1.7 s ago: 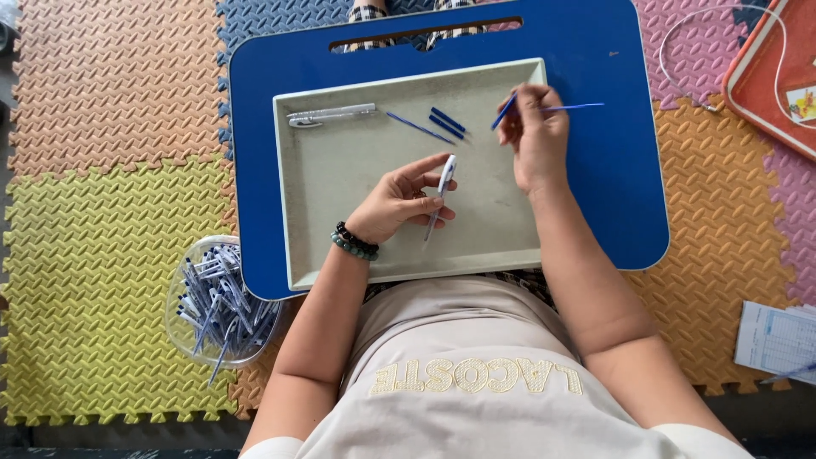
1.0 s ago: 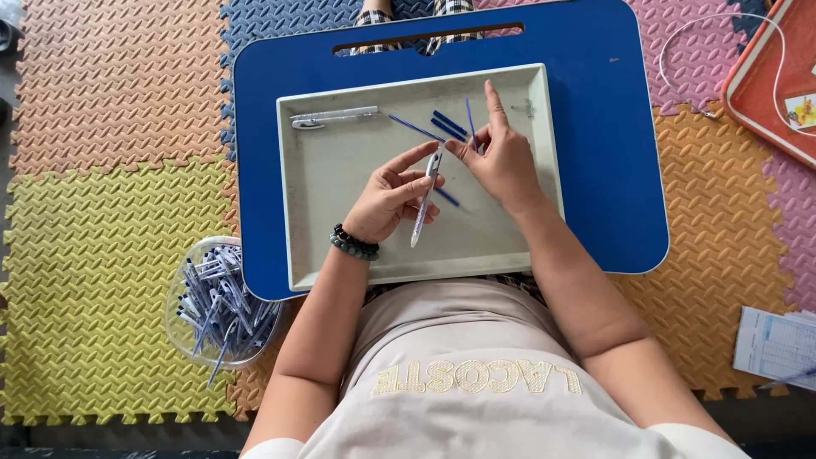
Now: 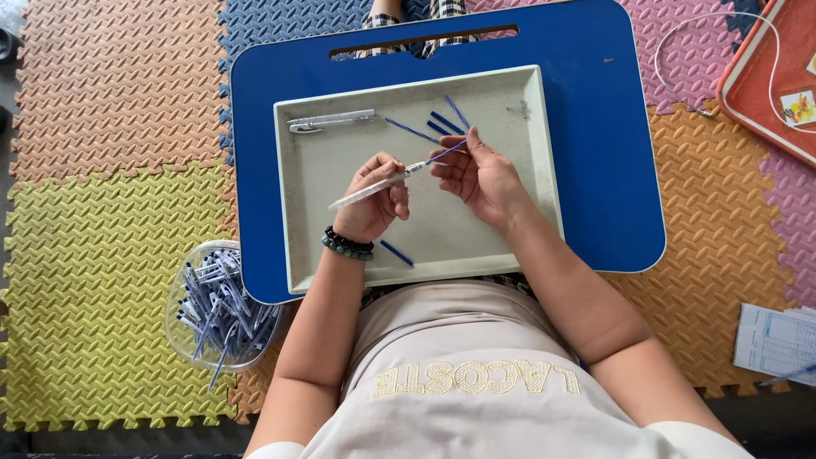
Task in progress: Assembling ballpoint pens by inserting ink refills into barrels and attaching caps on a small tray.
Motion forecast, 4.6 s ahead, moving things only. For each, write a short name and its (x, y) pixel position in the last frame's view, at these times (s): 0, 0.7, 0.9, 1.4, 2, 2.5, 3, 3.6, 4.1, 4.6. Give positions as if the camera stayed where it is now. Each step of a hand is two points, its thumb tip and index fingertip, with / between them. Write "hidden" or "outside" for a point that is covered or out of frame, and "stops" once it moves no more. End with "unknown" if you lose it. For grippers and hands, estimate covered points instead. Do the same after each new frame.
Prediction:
clear pen barrel with white clip: (376, 187) (375, 154) (341, 134) (330, 145) (339, 142) stops
short blue pen plunger: (396, 252) (396, 252) (396, 252) (396, 252) (407, 246) (429, 154) stops
thin blue ink refill: (446, 152) (488, 134) (523, 118) (560, 96) (551, 107) (540, 108) (544, 108) stops
left hand: (388, 162)/(396, 166) (358, 139)/(358, 134) (349, 144)/(317, 124) (359, 161)/(308, 128) (392, 252)/(400, 243) (332, 179)/(333, 157) (220, 281)/(194, 284) (227, 280)/(213, 285) (237, 299)/(201, 298) (232, 310)/(206, 312)
right hand: (479, 129)/(447, 138) (506, 120)/(489, 127) (545, 106)/(523, 110) (556, 89)/(541, 92) (542, 100)/(530, 114) (533, 105)/(518, 123) (537, 106)/(522, 127) stops

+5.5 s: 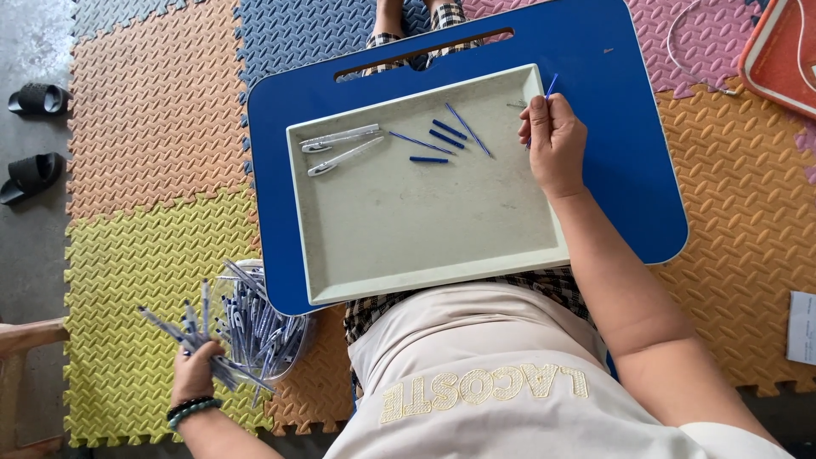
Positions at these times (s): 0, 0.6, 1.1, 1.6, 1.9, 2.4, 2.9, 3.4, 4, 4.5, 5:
thin blue ink refill: (544, 102) (545, 103) (544, 103) (557, 103) (572, 104) (472, 108) (479, 125) (461, 161) (456, 172) (441, 197) (470, 129)
bunch of ballpoint pens: (201, 347) (420, 218) (453, 224) (440, 236) stops
clear pen barrel with white clip: hidden hidden hidden (418, 213) (414, 212) (402, 184) (415, 175) (423, 187) (421, 188) (420, 183) (425, 193)
left hand: (220, 341)/(215, 333) (414, 244)/(413, 221) (461, 254)/(454, 195) (417, 223)/(408, 191) (423, 219)/(424, 198) (395, 159)/(399, 153) (412, 167)/(413, 149) (422, 189)/(419, 152) (424, 188)/(416, 150) (421, 184)/(414, 152) (427, 196)/(426, 163)
right hand: (533, 99)/(525, 121) (537, 99)/(523, 122) (538, 97)/(522, 120) (566, 94)/(530, 114) (537, 105)/(553, 81) (464, 130)/(471, 126) (442, 139)/(452, 143) (428, 174)/(435, 163) (423, 181)/(431, 172) (418, 183)/(418, 181) (428, 137)/(436, 148)

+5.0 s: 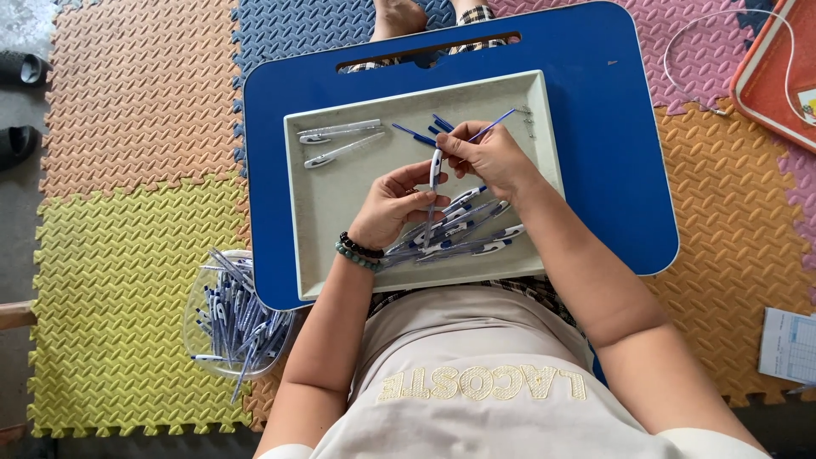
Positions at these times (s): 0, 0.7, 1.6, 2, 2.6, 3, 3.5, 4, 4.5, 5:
thin blue ink refill: (485, 130) (493, 120) (414, 160) (414, 160) (414, 160) (414, 160) (414, 160) hidden hidden hidden
clear pen barrel with white clip: (432, 191) (428, 206) (395, 196) (381, 196) (386, 195) (352, 170) (345, 159) stops
short blue pen plunger: (439, 145) (457, 150) (428, 183) (416, 197) (416, 197) (416, 197) (416, 197) (436, 155) (431, 155) hidden
thin blue ink refill: hidden hidden hidden (431, 158) (463, 136) (548, 81) (566, 91) (565, 97) (562, 96) (453, 114)
clear pen barrel with white clip: hidden hidden hidden hidden hidden (454, 209) (454, 209) (454, 209) (443, 205) (401, 163)
left hand: (433, 195)/(434, 162) (427, 197)/(426, 151) (397, 175)/(410, 171) (386, 172)/(400, 169) (383, 170)/(389, 166) (337, 173)/(327, 176) (399, 193)/(395, 190) (433, 165)/(424, 164) (444, 203)/(447, 195) (405, 171)/(392, 141)
right hand: (439, 136)/(446, 147) (448, 134)/(459, 121) (436, 150)/(429, 166) (449, 140)/(439, 140) (480, 119)/(467, 129) (553, 73)/(549, 70) (563, 86)/(559, 88) (569, 90)/(556, 95) (528, 99)/(533, 95) (435, 125)/(443, 131)

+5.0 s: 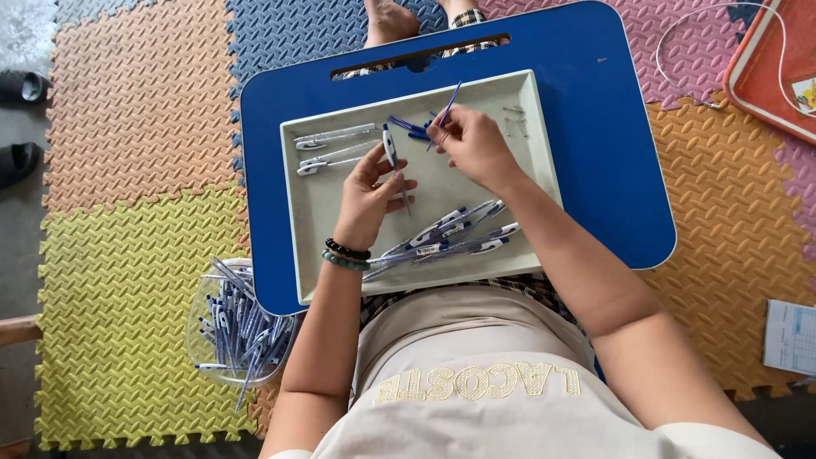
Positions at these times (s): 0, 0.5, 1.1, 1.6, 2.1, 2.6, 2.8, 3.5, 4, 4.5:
thin blue ink refill: (445, 116) (452, 145) (447, 153) (440, 172) (476, 140) (489, 129) (526, 113) (460, 157) (467, 154) (481, 140)
clear pen barrel with white clip: (395, 166) (412, 170) (411, 171) (412, 171) (422, 187) (424, 202) (423, 210) (401, 203) (383, 190) (376, 196)
short blue pen plunger: hidden hidden hidden hidden (426, 139) (441, 144) (476, 117) (438, 158) (414, 185) (414, 185)
left hand: (400, 174)/(386, 144) (411, 178)/(405, 150) (413, 178)/(405, 150) (411, 178)/(402, 151) (422, 193)/(420, 162) (422, 205)/(428, 175) (422, 215)/(429, 183) (403, 188)/(409, 160) (387, 170)/(399, 169) (384, 170)/(398, 167)
right hand: (427, 128)/(435, 134) (414, 158)/(421, 150) (415, 165)/(422, 159) (414, 166)/(418, 164) (431, 140)/(432, 139) (450, 125)/(445, 132) (491, 91)/(483, 99) (425, 145)/(421, 171) (431, 151)/(424, 166) (454, 131)/(438, 131)

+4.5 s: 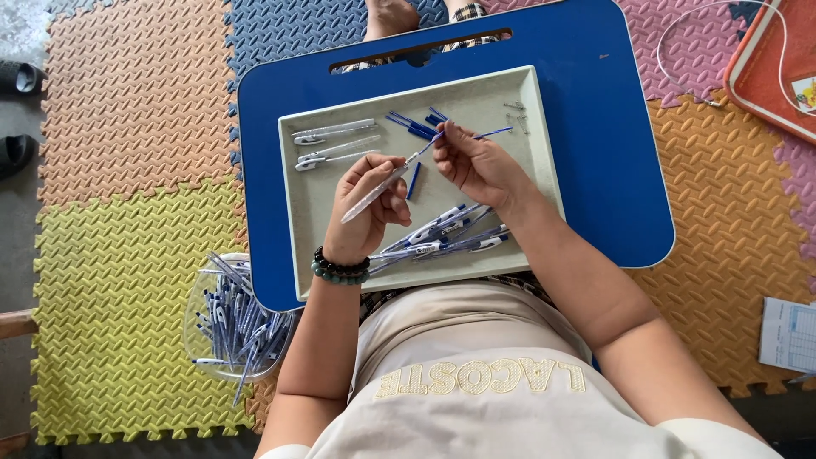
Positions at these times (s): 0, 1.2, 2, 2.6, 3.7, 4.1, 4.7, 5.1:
thin blue ink refill: (482, 135) (384, 215) (473, 132) (501, 84) (468, 111) (474, 134) (463, 151) (457, 159)
clear pen barrel with white clip: (376, 191) (278, 161) (333, 169) (337, 177) stops
thin blue ink refill: (427, 145) (368, 192) (482, 120) hidden (500, 133) stops
clear pen barrel with white clip: hidden hidden hidden hidden (391, 183) (395, 173) (418, 176) (418, 174)
left hand: (384, 165)/(398, 162) (280, 164)/(291, 167) (333, 166)/(322, 166) (391, 205)/(388, 199) (389, 187)/(391, 175) (397, 162)/(397, 152) (417, 176)/(416, 149) (418, 175)/(416, 149)
right hand: (455, 125)/(439, 125) (380, 176)/(383, 182) (496, 121)/(496, 119) (514, 101)/(518, 101) (453, 150)/(462, 145) (432, 156)/(439, 149) (423, 167)/(428, 156) (422, 169)/(427, 163)

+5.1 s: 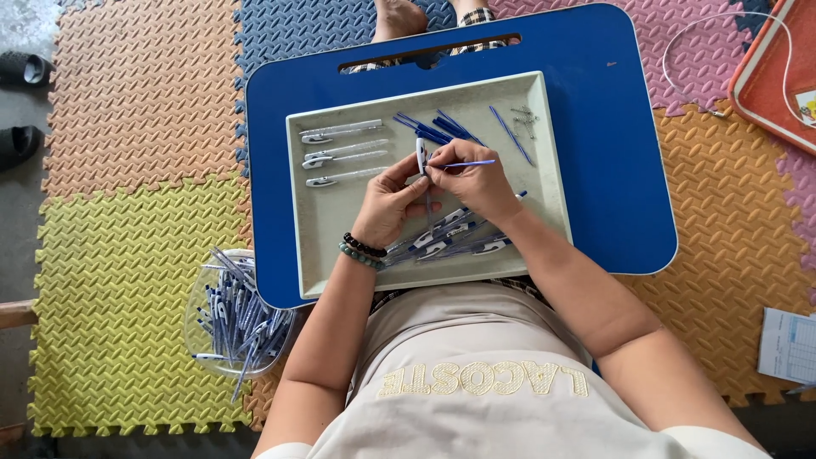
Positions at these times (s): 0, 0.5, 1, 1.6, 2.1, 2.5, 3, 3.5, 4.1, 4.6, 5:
thin blue ink refill: (463, 163) (479, 154) (489, 135) (553, 112) (490, 135) (478, 166) (489, 162) (521, 142) (486, 131) (405, 190) (439, 144)
clear pen barrel with white clip: (423, 177) (424, 181) (429, 188) (422, 210) (414, 217) (420, 228) (396, 212) (347, 205) (352, 179) stops
short blue pen plunger: hidden hidden (444, 142) (501, 111) (454, 201) (454, 201) (454, 201) (454, 201) (454, 201) (430, 201) (453, 169)
thin blue ink refill: hidden hidden hidden (449, 154) (424, 151) (448, 161) (456, 159) (480, 144) hidden hidden hidden
left hand: (424, 178)/(422, 153) (422, 179)/(421, 154) (428, 188)/(431, 162) (423, 207)/(429, 178) (413, 211)/(412, 166) (425, 216)/(431, 184) (403, 187)/(415, 186) (343, 185)/(355, 183) (341, 180)/(333, 172) (414, 235)/(417, 227) (434, 223)/(433, 210)
right hand: (428, 172)/(434, 166) (444, 155)/(444, 147) (442, 136)/(446, 143) (516, 90)/(508, 90) (443, 145)/(447, 149) (447, 164)/(442, 171) (459, 156)/(453, 163) (483, 137)/(479, 144) (479, 131)/(486, 132) (419, 185)/(437, 176) (456, 153)/(466, 144)

